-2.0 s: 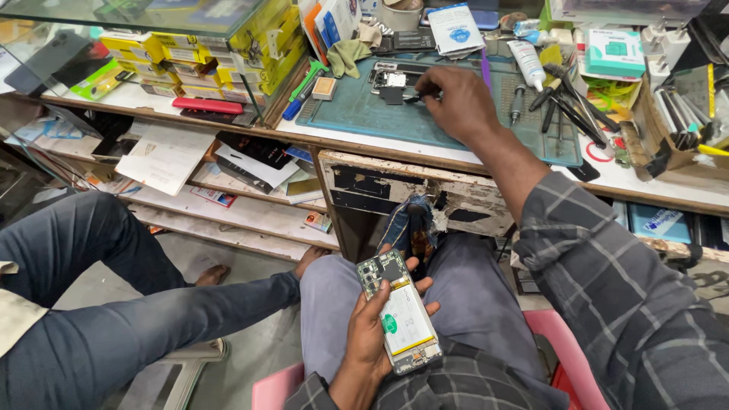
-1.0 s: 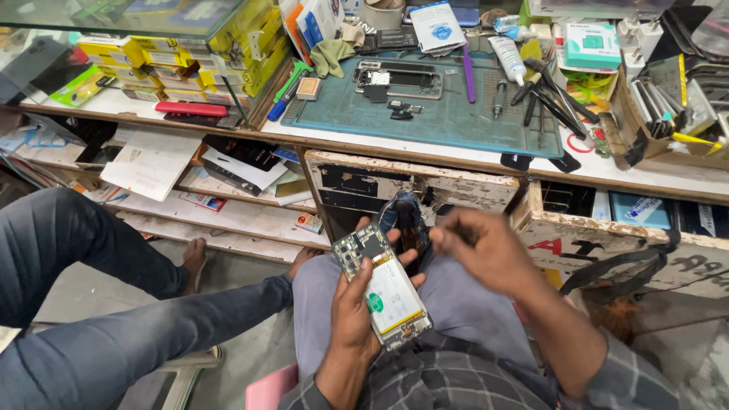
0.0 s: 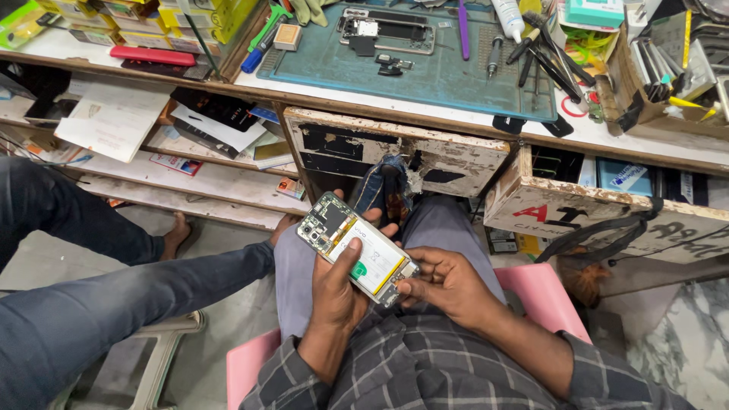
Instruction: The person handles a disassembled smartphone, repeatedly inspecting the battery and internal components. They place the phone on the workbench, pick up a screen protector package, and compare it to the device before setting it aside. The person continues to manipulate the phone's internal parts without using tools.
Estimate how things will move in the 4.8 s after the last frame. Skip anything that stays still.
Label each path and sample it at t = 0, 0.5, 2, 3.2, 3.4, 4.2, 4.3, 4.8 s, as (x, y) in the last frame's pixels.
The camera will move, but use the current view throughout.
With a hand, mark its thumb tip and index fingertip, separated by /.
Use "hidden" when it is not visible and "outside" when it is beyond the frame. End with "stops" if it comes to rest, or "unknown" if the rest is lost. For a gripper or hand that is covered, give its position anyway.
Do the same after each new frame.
opened smartphone with exposed battery: (357, 249) (355, 254) (381, 271) (364, 264) stops
small phone speaker module: (409, 271) (406, 281) hidden hidden hidden (416, 285) stops
left hand: (358, 239)/(338, 196) (353, 245)/(340, 203) (389, 258)/(398, 243) (372, 265)/(367, 219) (374, 271)/(375, 229) (373, 247)/(366, 211) stops
right hand: (403, 284)/(392, 259) (413, 296)/(410, 266) (420, 317)/(424, 308) (429, 290)/(435, 279) (430, 289)/(434, 276) (428, 278)/(421, 272) stops

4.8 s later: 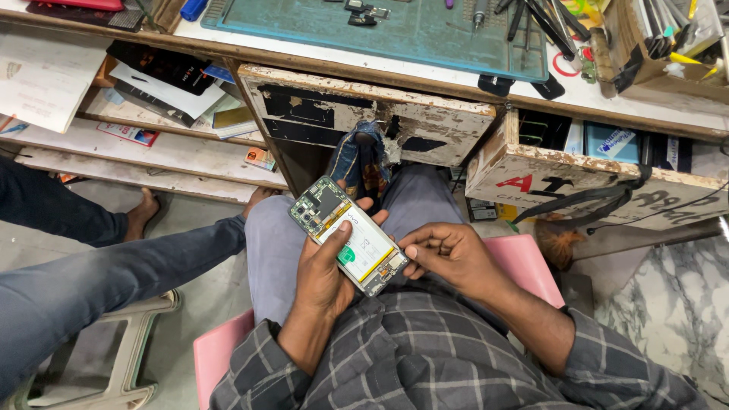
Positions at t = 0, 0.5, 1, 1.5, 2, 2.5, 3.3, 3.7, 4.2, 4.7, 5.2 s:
opened smartphone with exposed battery: (349, 237) (350, 240) (346, 247) (346, 246) (344, 248) (345, 251) (344, 251) (341, 251) (346, 256) (339, 248) (337, 248)
small phone speaker module: (398, 261) (397, 267) (387, 268) (383, 262) (389, 268) (390, 271) (391, 275) (392, 275) (392, 274) (392, 273) (384, 274)
left hand: (348, 222)/(341, 185) (349, 226)/(347, 190) (339, 227)/(349, 209) (325, 218)/(328, 196) (316, 216)/(319, 191) (326, 223)/(319, 192) (322, 223)/(314, 191) (331, 237)/(304, 191) (346, 253)/(313, 198) (318, 231)/(301, 185) (305, 222)/(304, 185)
right hand: (411, 251)/(401, 246) (407, 255)/(397, 249) (403, 261)/(388, 251) (400, 271)/(387, 255) (406, 267)/(398, 257) (404, 283)/(402, 270) (405, 276)/(396, 263) (401, 270)/(399, 261) (400, 270)/(400, 261) (407, 268)/(400, 261) (403, 268)/(391, 262)

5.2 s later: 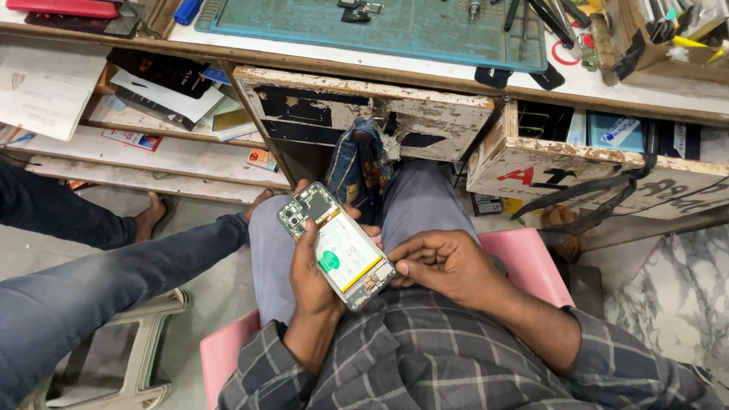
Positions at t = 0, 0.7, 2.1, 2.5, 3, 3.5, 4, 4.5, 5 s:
opened smartphone with exposed battery: (337, 246) (334, 245) (365, 240) (402, 258) (411, 280) (409, 268) (395, 262) (389, 259) (386, 259)
left hand: (305, 221)/(304, 184) (312, 223)/(296, 181) (306, 252)/(329, 181) (367, 260)/(385, 249) (414, 282)/(411, 274) (413, 263)/(414, 256) (400, 245)/(416, 227) (386, 226)/(409, 215) (384, 226)/(406, 216)
right hand: (404, 265)/(393, 259) (403, 266)/(391, 258) (425, 250)/(415, 237) (460, 245)/(447, 237) (448, 260)/(437, 251) (442, 235)/(432, 220) (419, 209)/(402, 198) (399, 202)/(386, 184) (458, 74)/(452, 57)

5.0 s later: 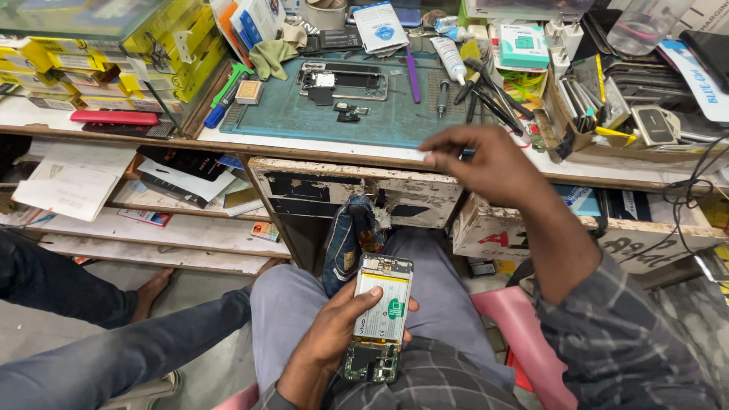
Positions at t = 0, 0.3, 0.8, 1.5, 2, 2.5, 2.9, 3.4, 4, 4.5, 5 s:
opened smartphone with exposed battery: (379, 318) (375, 317) (379, 320) (384, 311) (378, 319) (358, 310) (299, 310) (303, 167) (342, 143) (332, 128) (342, 119)
white and blue padded sleeve: (380, 26) (380, 26) (380, 26) (380, 26) (380, 26) (380, 26) (370, 15) (374, 9) (377, 12) outside outside
left hand: (376, 287)/(396, 277) (372, 287)/(394, 278) (377, 291)/(403, 284) (398, 319)/(404, 292) (384, 300)/(397, 283) (361, 310)/(369, 287) (309, 306)/(307, 276) (317, 162)/(317, 124) (370, 134)/(363, 119) (357, 123)/(356, 115) (370, 112)/(363, 93)
right hand: (426, 161)/(420, 148) (415, 174)/(411, 164) (402, 269)/(390, 254) (418, 306)/(408, 292) (401, 281)/(390, 264) (381, 215)/(375, 193) (366, 26)/(378, 11) (360, 47)/(390, 15) (376, 33)/(393, 12) (392, 23)/outside (400, 18)/outside

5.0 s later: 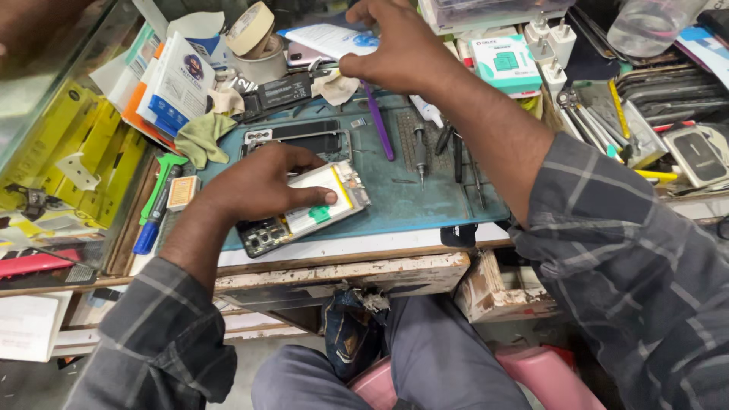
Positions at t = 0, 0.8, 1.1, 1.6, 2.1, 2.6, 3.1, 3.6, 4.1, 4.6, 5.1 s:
opened smartphone with exposed battery: (303, 208) (347, 206) (345, 208) stops
white and blue padded sleeve: (336, 41) (407, 157) (412, 307) outside outside outside outside outside outside outside outside
left hand: (333, 202)/(323, 168) (360, 212)/(356, 179) (346, 234)/(336, 194) (272, 395)/(296, 326) outside/(241, 373) outside/(165, 403) outside/(291, 382) outside/(295, 387) outside/(290, 392) outside/(290, 391) outside/(294, 393)
right hand: (348, 64)/(357, 15) (433, 190)/(431, 117) (450, 304)/(440, 214) outside/(369, 409) outside outside outside/(389, 408) outside outside outside outside

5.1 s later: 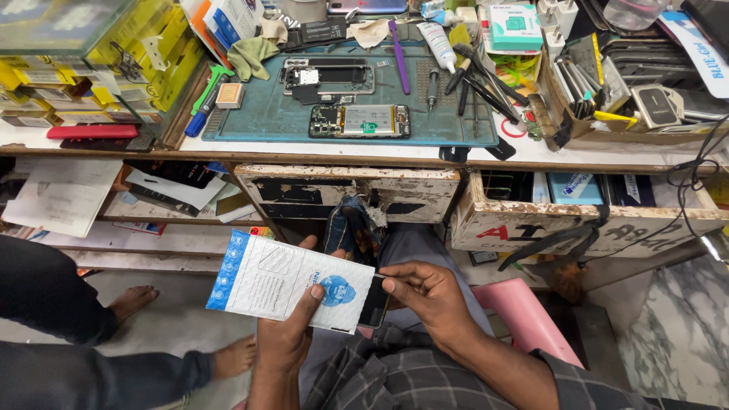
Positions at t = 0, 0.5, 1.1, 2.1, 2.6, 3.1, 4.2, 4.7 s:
white and blue padded sleeve: (292, 281) (293, 282) (289, 283) (291, 285) (288, 282) (292, 280) (306, 283) (311, 282)
left hand: (324, 286)/(308, 241) (326, 288)/(311, 242) (318, 287)/(304, 245) (320, 288)/(305, 247) (317, 285)/(301, 243) (318, 282)/(305, 242) (329, 285)/(321, 247) (333, 282)/(325, 248)
right hand: (389, 284)/(380, 274) (388, 286)/(381, 275) (397, 282)/(381, 272) (391, 283)/(380, 277) (383, 298)/(373, 269) (382, 289)/(374, 278) (393, 275)/(381, 276) (395, 271)/(381, 274)

